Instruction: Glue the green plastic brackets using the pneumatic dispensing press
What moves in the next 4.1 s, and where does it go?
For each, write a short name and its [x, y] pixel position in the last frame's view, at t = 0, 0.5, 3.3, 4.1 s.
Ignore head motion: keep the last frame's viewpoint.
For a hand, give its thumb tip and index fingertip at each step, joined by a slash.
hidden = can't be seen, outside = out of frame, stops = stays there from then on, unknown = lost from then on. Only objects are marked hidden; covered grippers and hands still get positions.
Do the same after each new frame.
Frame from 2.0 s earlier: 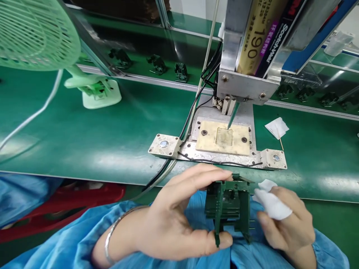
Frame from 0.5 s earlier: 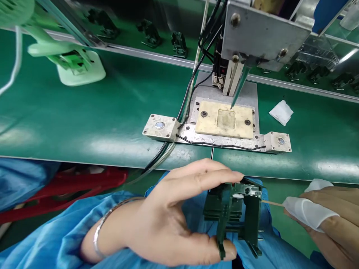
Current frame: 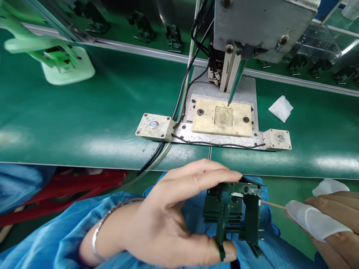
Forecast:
green plastic bracket: [234, 213] [225, 189] hidden hidden
green plastic bracket: hidden hidden [198, 147] [220, 112]
crumpled white wipe: [321, 176] [325, 158] [294, 154] [299, 157]
wooden cotton swab: [293, 156] [302, 136] [278, 121] [278, 121]
left hand: [233, 259]/[249, 177] [223, 226]/[227, 156] [197, 146]/[202, 130] [226, 118]/[227, 103]

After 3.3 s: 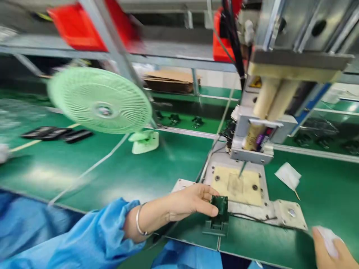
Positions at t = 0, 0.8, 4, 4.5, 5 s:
green plastic bracket: [218, 214] [237, 179] [237, 185] stops
crumpled white wipe: [328, 239] [332, 245] hidden hidden [309, 222]
left hand: [219, 216]/[222, 198] [242, 187]/[242, 173] [189, 182]/[190, 179] stops
right hand: [315, 226]/[323, 244] [321, 233]/[332, 259] unknown

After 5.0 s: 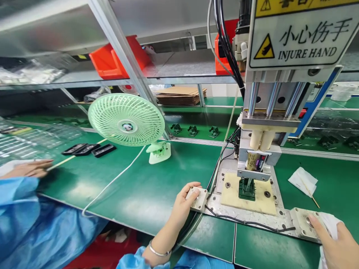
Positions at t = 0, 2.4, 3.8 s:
green plastic bracket: [247, 189] outside outside
crumpled white wipe: [330, 230] outside outside
left hand: [199, 188]/[199, 185] [253, 244]/outside outside/[247, 238]
right hand: [309, 214]/[332, 240] outside outside

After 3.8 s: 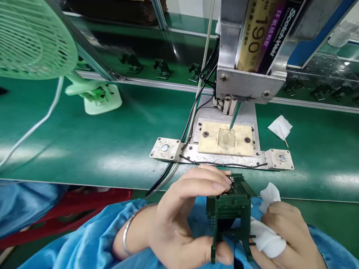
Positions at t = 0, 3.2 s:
left hand: [234, 264]/[223, 190] [175, 135]/[181, 126]

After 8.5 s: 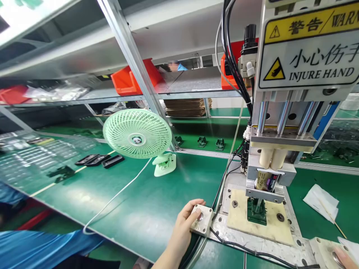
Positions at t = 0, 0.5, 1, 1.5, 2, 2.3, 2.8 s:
green plastic bracket: [257, 211] [257, 211] [257, 211] [258, 204] [263, 246] outside outside
crumpled white wipe: hidden hidden [355, 268] [354, 267] [357, 268] outside outside
left hand: [201, 207]/[202, 202] [200, 207]/[201, 202] [205, 204]/[201, 193] [261, 213]/[259, 193] unknown

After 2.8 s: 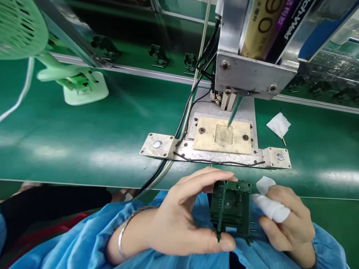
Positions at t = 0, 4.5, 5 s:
crumpled white wipe: [271, 204] hidden [297, 163]

